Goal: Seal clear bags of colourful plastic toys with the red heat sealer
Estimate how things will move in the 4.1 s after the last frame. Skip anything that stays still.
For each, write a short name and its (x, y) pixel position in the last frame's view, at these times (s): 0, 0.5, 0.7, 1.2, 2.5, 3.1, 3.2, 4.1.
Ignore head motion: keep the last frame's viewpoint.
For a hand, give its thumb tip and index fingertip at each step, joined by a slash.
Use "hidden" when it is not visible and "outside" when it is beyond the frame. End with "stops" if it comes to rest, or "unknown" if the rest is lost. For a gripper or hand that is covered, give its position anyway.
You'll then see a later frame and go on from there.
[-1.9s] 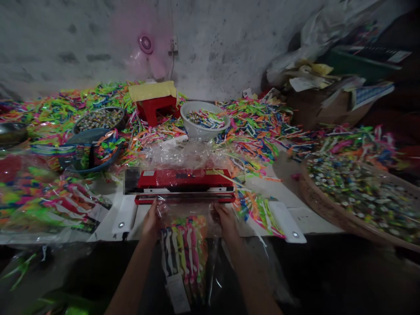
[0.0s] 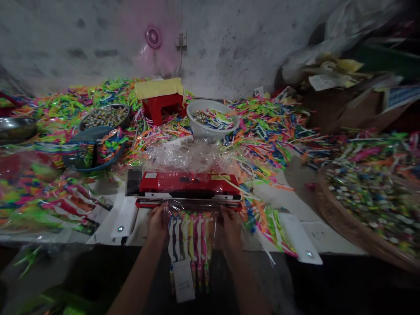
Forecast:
red heat sealer lid: (190, 184) (187, 182) (186, 184) (189, 186) (190, 189) (190, 190) (191, 188) (191, 192)
left hand: (164, 205)/(163, 206) (167, 205)/(162, 207) (154, 207)/(147, 210) (178, 188)/(178, 186) (169, 211)/(179, 205) (170, 202)/(177, 203) (171, 199)/(177, 201) (170, 227)/(169, 232)
right hand: (221, 206)/(223, 210) (212, 185)/(207, 184) (210, 182)/(205, 182) (214, 185)/(206, 182) (215, 214)/(205, 202) (214, 211)/(204, 201) (212, 210)/(205, 203) (209, 209)/(205, 206)

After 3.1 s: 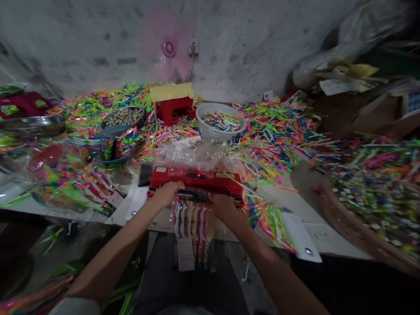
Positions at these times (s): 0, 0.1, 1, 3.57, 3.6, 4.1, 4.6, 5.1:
clear bag of colourful toys with white label: (192, 230) (192, 230) (193, 233) (98, 191) stops
clear bag of green, yellow and pink toys: hidden hidden hidden hidden hidden (42, 183) outside outside
left hand: (178, 192)/(184, 193) (179, 189)/(184, 192) (177, 214)/(175, 219) (98, 197)/(85, 197) (100, 197)/(85, 198) (28, 187)/(21, 184) outside outside/(47, 294)
right hand: (217, 204)/(209, 195) (215, 202)/(209, 197) (213, 201)/(210, 199) (109, 172)/(110, 173) (109, 172)/(110, 173) (133, 209)/(134, 203) (167, 265)/(166, 266) outside/(142, 295)

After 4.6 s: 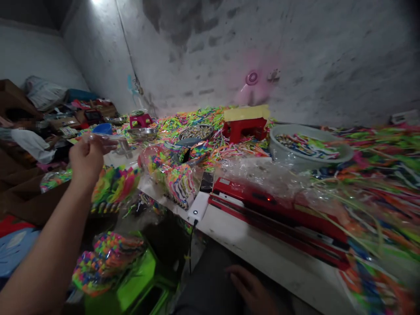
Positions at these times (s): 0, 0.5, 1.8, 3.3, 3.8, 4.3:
clear bag of green, yellow and pink toys: (113, 182) (209, 296) outside (257, 265) (259, 264) (262, 260)
left hand: (93, 134)/(109, 141) (167, 234)/(175, 227) (207, 273)/(216, 276) (234, 214)/(234, 213) (242, 214)/(239, 213) (239, 211)/(237, 210)
right hand: (230, 272)/(225, 274) (254, 311)/(231, 273) outside (308, 242)/(306, 245) (315, 244)/(312, 249) (306, 241)/(304, 245)

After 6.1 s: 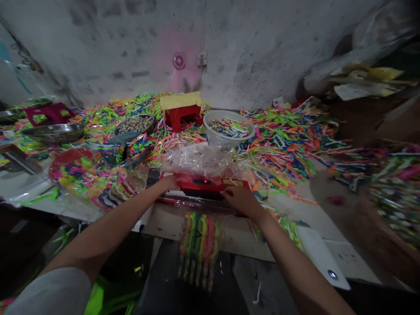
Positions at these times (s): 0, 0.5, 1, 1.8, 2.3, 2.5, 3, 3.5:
right hand: (222, 191)/(223, 196) (216, 193)/(218, 197) (184, 187)/(185, 188) (195, 191)/(197, 192) (224, 189)/(220, 187) (226, 191)/(219, 189) (222, 216)/(211, 205) (219, 211)/(211, 202)

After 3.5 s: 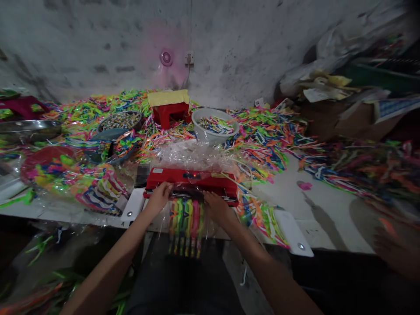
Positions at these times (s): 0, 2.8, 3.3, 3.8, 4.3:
clear bag of green, yellow and pink toys: (186, 224) outside outside (11, 204) (22, 201)
red heat sealer lid: (192, 183) (201, 181) (201, 181) (201, 181) hidden
left hand: (170, 187)/(171, 187) outside/(20, 293) outside (38, 224)/(13, 224) (56, 229)/(31, 225)
right hand: (208, 202)/(200, 195) (121, 256)/(122, 239) outside (35, 168)/(35, 157) (49, 159)/(50, 157)

